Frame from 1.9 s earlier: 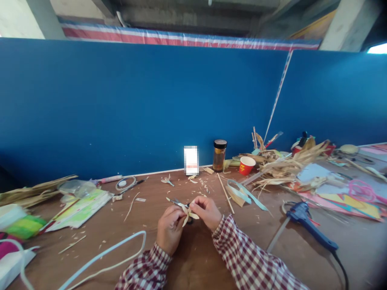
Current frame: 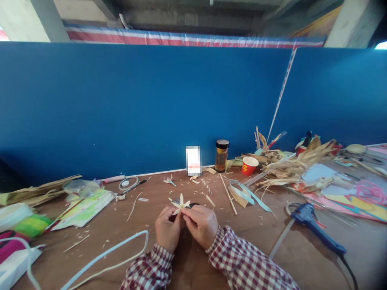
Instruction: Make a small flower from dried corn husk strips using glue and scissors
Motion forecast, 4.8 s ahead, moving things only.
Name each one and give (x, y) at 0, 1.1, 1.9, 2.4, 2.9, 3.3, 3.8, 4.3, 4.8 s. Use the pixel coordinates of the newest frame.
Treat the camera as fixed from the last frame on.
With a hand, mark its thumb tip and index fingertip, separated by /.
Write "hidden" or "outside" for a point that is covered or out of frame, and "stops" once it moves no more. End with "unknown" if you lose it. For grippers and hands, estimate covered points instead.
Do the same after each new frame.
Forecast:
corn husk flower: (181, 206) (177, 204) (173, 201) (175, 201) (179, 203) (180, 204) (183, 204) (182, 201) (186, 203)
blue hot glue gun: (310, 220) (310, 220) (310, 220) (310, 220) (317, 218) (326, 210) (228, 219) (214, 218) (211, 221)
left hand: (183, 211)/(184, 213) (180, 207)/(180, 207) (178, 205)/(177, 203) (180, 206)/(178, 204) (184, 208)/(182, 208) (186, 208)/(185, 208) (188, 210)/(188, 206) (187, 209)/(187, 208) (190, 211)/(190, 210)
right hand: (188, 216)/(180, 211) (222, 188)/(217, 185) (329, 227)/(318, 222) (384, 221)/(385, 221) (319, 227)/(319, 217) (329, 221)/(322, 209) (230, 233)/(229, 236) (217, 230)/(211, 238) (216, 230)/(208, 235)

